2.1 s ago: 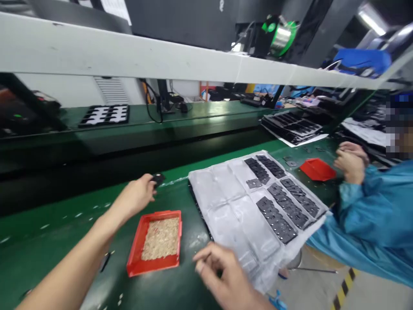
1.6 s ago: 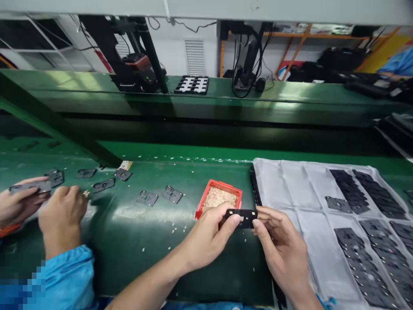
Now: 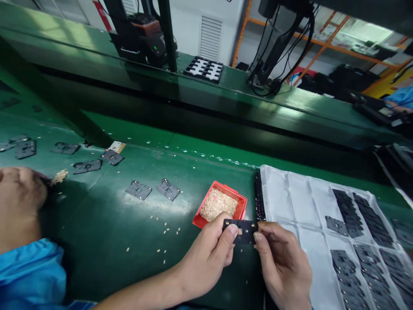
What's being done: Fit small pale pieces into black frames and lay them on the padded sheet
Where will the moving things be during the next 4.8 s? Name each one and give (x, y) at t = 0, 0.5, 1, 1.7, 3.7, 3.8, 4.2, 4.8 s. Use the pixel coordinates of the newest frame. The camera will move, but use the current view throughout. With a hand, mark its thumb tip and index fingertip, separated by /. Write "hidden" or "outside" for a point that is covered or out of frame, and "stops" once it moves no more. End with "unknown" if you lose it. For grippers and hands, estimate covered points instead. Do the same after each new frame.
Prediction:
black plastic frame: (241, 232) (237, 227) (235, 223) (227, 214) (243, 217) (250, 215) (245, 218) (250, 240)
left hand: (237, 224)/(231, 242) (237, 219)/(231, 237) (232, 218)/(228, 234) (224, 211)/(223, 224) (227, 227)/(228, 225) (222, 220)/(228, 218) (233, 218)/(238, 212) (243, 238)/(235, 258)
right hand: (259, 237)/(258, 231) (253, 229)/(249, 229) (252, 226)/(245, 223) (252, 216)/(251, 210) unknown

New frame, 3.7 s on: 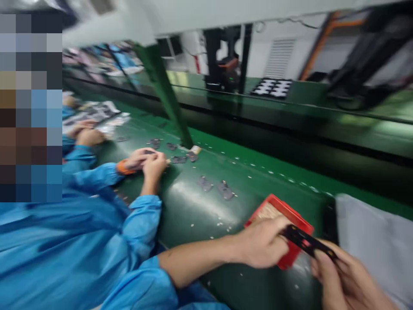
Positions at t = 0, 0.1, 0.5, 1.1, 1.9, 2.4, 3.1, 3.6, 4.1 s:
black plastic frame: (308, 244) (318, 246) (306, 243) (307, 266) (302, 273) (305, 277) (303, 279) (299, 278) (297, 281)
left hand: (285, 246)/(288, 244) (279, 237)/(287, 237) (296, 237)/(303, 235) (310, 262)/(296, 281) (297, 257)/(287, 278) (292, 252)/(284, 271) (294, 254)/(287, 277) (290, 254)/(284, 277) (288, 253)/(282, 278)

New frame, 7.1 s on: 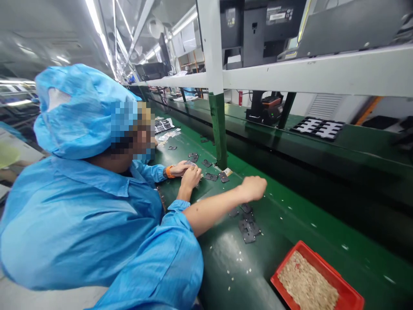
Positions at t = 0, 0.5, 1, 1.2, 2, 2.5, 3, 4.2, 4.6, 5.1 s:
black plastic frame: hidden hidden (335, 306) outside outside outside outside outside outside outside
left hand: (263, 195)/(260, 190) (231, 179)/(228, 174) (317, 297)/(328, 302) outside outside outside outside (321, 302)/outside outside (320, 306)/outside

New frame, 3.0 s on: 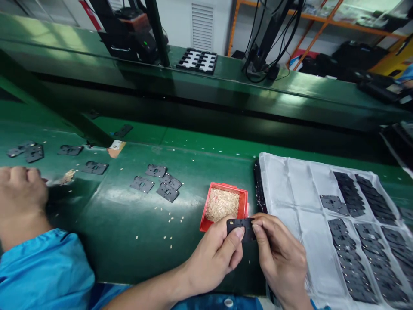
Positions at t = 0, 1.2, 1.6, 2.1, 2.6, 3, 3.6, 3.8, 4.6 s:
black plastic frame: (241, 229) (227, 218) (231, 217) (231, 216) (242, 210) (242, 221) (248, 227) (247, 227) (239, 233)
left hand: (245, 225)/(239, 243) (220, 206)/(216, 223) (222, 212)/(218, 223) (221, 207)/(219, 222) (224, 220)/(230, 211) (235, 218)/(230, 233) (238, 227)/(234, 239) (234, 222)/(230, 237) (231, 215)/(222, 231)
right hand: (259, 225)/(252, 226) (241, 222)/(236, 216) (242, 222)/(237, 215) (243, 219)/(238, 213) (252, 215)/(247, 207) (255, 219)/(247, 217) (261, 220)/(254, 227) (261, 220)/(255, 226) (250, 235)/(246, 231)

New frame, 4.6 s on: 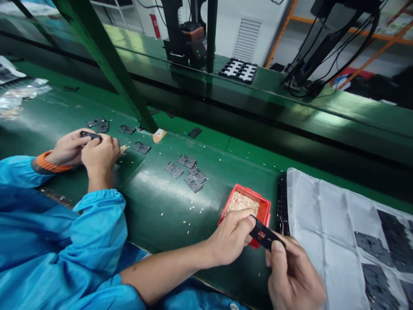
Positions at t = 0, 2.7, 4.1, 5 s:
black plastic frame: (266, 236) (192, 185) stops
black plastic frame: (195, 133) (232, 137) (318, 236) (302, 238)
left hand: (258, 218)/(245, 231) (224, 140)/(223, 137) (280, 231)/(263, 241) (279, 233)/(265, 244)
right hand: (273, 243)/(270, 239) (267, 249)/(251, 245) (291, 240)/(287, 238) (290, 245)/(287, 244)

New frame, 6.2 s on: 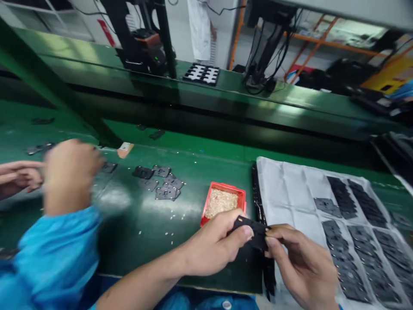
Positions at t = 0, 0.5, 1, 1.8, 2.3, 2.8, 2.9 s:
left hand: (255, 228)/(241, 238) (251, 226)/(241, 238) (251, 225)/(244, 240) (251, 230)/(243, 245) (252, 228)/(243, 243) (248, 223)/(240, 238) (248, 223)/(240, 237)
right hand: (270, 241)/(267, 241) (269, 235)/(267, 230) (266, 233)/(264, 229) (268, 237)/(268, 232) (270, 234)/(266, 230) (266, 232)/(266, 229) (266, 230)/(266, 227)

